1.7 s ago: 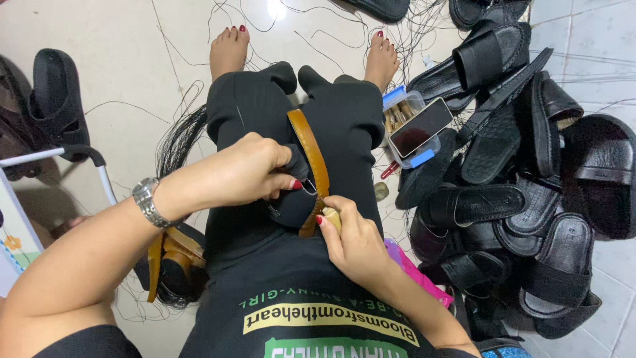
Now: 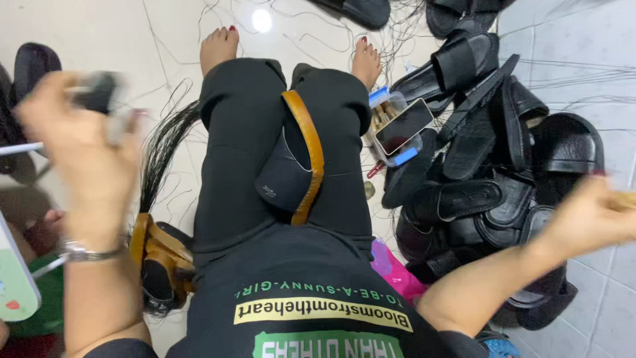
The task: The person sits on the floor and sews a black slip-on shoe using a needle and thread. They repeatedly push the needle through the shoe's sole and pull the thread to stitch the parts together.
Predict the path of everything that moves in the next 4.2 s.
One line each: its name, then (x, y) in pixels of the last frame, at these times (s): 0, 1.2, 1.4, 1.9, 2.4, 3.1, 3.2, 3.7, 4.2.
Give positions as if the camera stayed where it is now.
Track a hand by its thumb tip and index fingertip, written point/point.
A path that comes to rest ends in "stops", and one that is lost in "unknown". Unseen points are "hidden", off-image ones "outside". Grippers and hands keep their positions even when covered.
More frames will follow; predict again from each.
wooden-handled sewing awl: (620, 201) (345, 189) (353, 186) (353, 194) (330, 193) (320, 194) (322, 192) (381, 209) (379, 196)
black sewing thread: (343, 176) (279, 147) (302, 159) (302, 159) (302, 159) (298, 160) (303, 162) (339, 186) (334, 179)
left hand: (153, 125)/(135, 99) (193, 90)/(181, 107) (269, 115)/(252, 79) (316, 146)/(310, 108) (289, 154)/(275, 117) (291, 160)/(286, 153) (291, 164)/(284, 161) (279, 147)/(284, 133) (263, 145)/(273, 130)
right hand: (568, 173)/(624, 170) (350, 201)/(335, 178) (347, 194)/(326, 171) (359, 210)/(330, 170) (328, 200)/(332, 182) (312, 196)/(319, 178) (313, 195)/(319, 177) (349, 217)/(353, 189) (350, 192)/(358, 163)

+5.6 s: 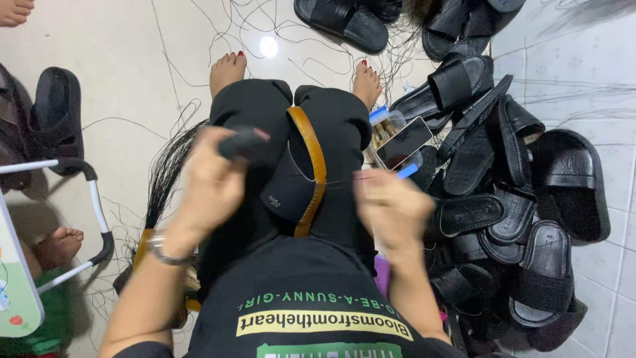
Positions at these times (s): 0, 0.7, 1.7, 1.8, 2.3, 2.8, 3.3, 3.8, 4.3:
black slip-on shoe with tan sole: (301, 174) (301, 174) (294, 178) (291, 173) (298, 172) (308, 180) (313, 177) (314, 179) (313, 174)
wooden-handled sewing awl: (383, 199) (360, 197) (319, 186) (316, 178) (379, 184) (360, 194) (361, 195) (344, 192) (341, 188)
black sewing thread: (336, 182) (325, 193) hidden hidden (322, 187) (304, 177) stops
left hand: (232, 153)/(242, 137) (282, 184)/(257, 211) (291, 211)/(290, 218) (288, 212)/(285, 223) (140, 160)/(113, 144) (309, 171)/(314, 125) (328, 167)/(317, 129) (330, 168)/(315, 129) (331, 165)/(301, 134)
right hand: (370, 182)/(367, 175) (331, 194)/(333, 194) (306, 174)/(306, 133) (305, 170)/(305, 129) (379, 197)/(374, 169) (352, 211)/(330, 184) (358, 211)/(339, 178) (353, 204)/(336, 181) (347, 201)/(332, 185)

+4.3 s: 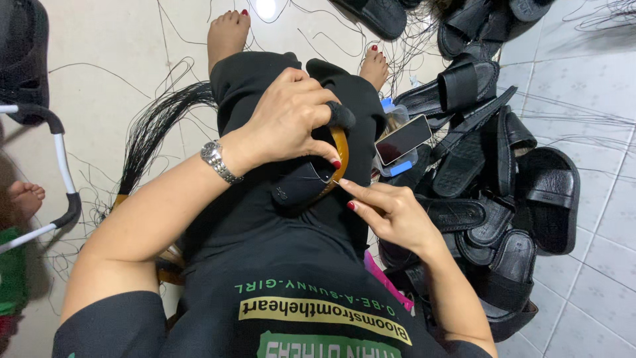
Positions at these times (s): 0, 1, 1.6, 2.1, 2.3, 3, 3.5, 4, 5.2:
wooden-handled sewing awl: (350, 190) (340, 198) (335, 205) (335, 207) (332, 206) (388, 226) (353, 217) hidden (353, 202)
black sewing thread: (318, 173) (332, 192) (319, 183) (320, 184) (316, 183) (344, 203) (338, 193) (347, 193) (323, 193)
left hand: (344, 166)/(316, 128) (319, 196)/(332, 189) (307, 175)/(295, 176) (314, 176)/(298, 176) (307, 169)/(289, 170) (295, 163)/(296, 162) (296, 180)/(299, 161) (141, 127)/(133, 102) (288, 135)/(304, 140)
right hand: (354, 204)/(341, 186) (340, 208)/(342, 195) (329, 207)/(332, 193) (330, 211)/(332, 191) (324, 209)/(329, 190) (353, 230)/(361, 208) (359, 222)/(347, 204) unknown

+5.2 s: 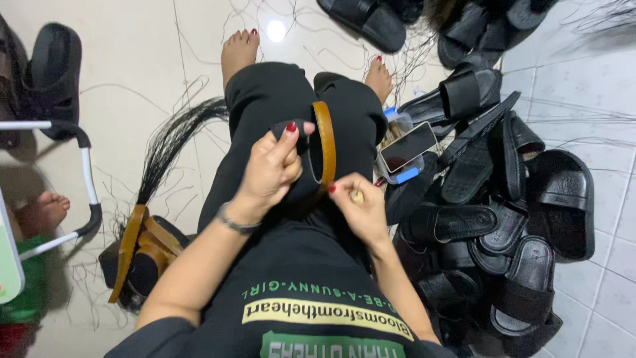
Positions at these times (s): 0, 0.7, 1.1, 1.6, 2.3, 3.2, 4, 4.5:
wooden-handled sewing awl: (356, 197) (370, 184) (368, 188) (348, 180) (350, 181) (341, 185) stops
black sewing thread: (326, 185) (297, 177) (302, 175) (302, 175) (302, 175) (299, 183) (297, 181) (322, 177)
left hand: (292, 132)/(307, 136) (68, 144)/(35, 136) (314, 159)/(303, 122) (345, 156)/(319, 114) (345, 158)/(317, 115) (282, 183)/(261, 186) (276, 178)/(264, 183) (315, 178)/(325, 173)
right hand: (330, 189)/(331, 193) (357, 209)/(343, 176) (362, 204)/(341, 175) (358, 201)/(345, 170) (358, 199)/(346, 173) (348, 204)/(341, 182) (350, 203)/(346, 187) (338, 199)/(339, 183)

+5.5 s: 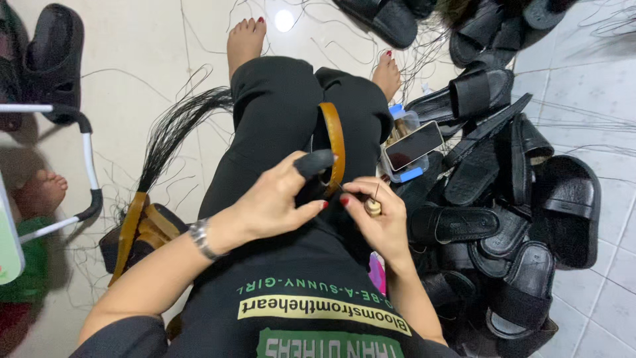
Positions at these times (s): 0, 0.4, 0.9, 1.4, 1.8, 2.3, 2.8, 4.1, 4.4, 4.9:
black slip-on shoe with tan sole: (328, 149) (328, 149) (328, 149) (328, 149) (328, 149) (305, 167) (321, 159) (321, 159) (321, 159) (334, 162)
wooden-handled sewing awl: (374, 205) (382, 201) (388, 202) (493, 208) (527, 186) (331, 173) (364, 199) (377, 199) (373, 196) (360, 191)
black sewing thread: (338, 190) (345, 190) (313, 174) (348, 188) (353, 183) (267, 164) (312, 185) (296, 169) (295, 180) (295, 180)
left hand: (321, 200)/(323, 175) (325, 187)/(326, 154) (290, 174)/(295, 167) (199, 113)/(185, 105) (226, 199)/(219, 205) (301, 223)/(297, 205) (300, 187)/(267, 200) (92, 117)/(63, 120) (285, 145)/(251, 119) (355, 162)/(338, 113)
right hand: (341, 206)/(346, 189) (356, 200)/(362, 209) (364, 206)/(357, 203) (503, 189)/(499, 195) (505, 166)/(519, 152) (323, 160)/(328, 113) (332, 194)/(337, 192) (364, 216)/(349, 185) (361, 211)/(344, 182) (365, 211)/(356, 178)

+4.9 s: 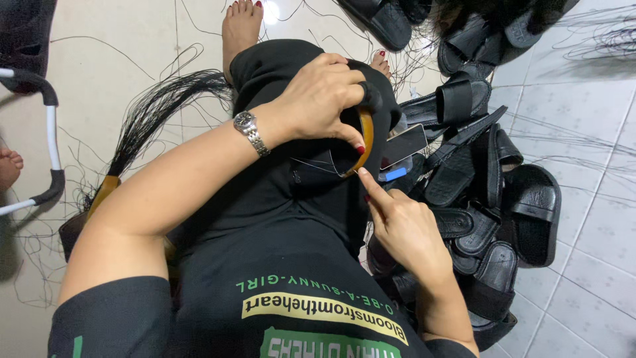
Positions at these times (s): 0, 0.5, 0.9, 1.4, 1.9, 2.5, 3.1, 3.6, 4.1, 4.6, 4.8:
wooden-handled sewing awl: (366, 183) (359, 179) (357, 174) (350, 178) (348, 180) (364, 191) (380, 203) (394, 201) (359, 211) (563, 244) (521, 203)
black sewing thread: (316, 164) (316, 164) (316, 164) (316, 164) (331, 185) (339, 182) (351, 185) (357, 184) (322, 188) (359, 185) (294, 162)
left hand: (363, 154)/(349, 103) (362, 153)/(343, 104) (364, 153)/(340, 103) (330, 159)/(299, 139) (318, 207)/(331, 194) (330, 180)/(331, 172) (332, 181)/(333, 153) (339, 180)/(336, 153) (300, 192)/(297, 185) (47, 60)/(25, 53) (236, 131)/(236, 112)
right hand: (369, 203)/(362, 170) (371, 205)/(361, 176) (364, 196)/(356, 171) (355, 197)/(353, 175) (352, 195)/(352, 180) (369, 219)/(359, 186) (345, 200)/(347, 196) (366, 193)/(367, 194) (344, 209)/(333, 198) (599, 229)/(596, 247) (502, 194)/(522, 185)

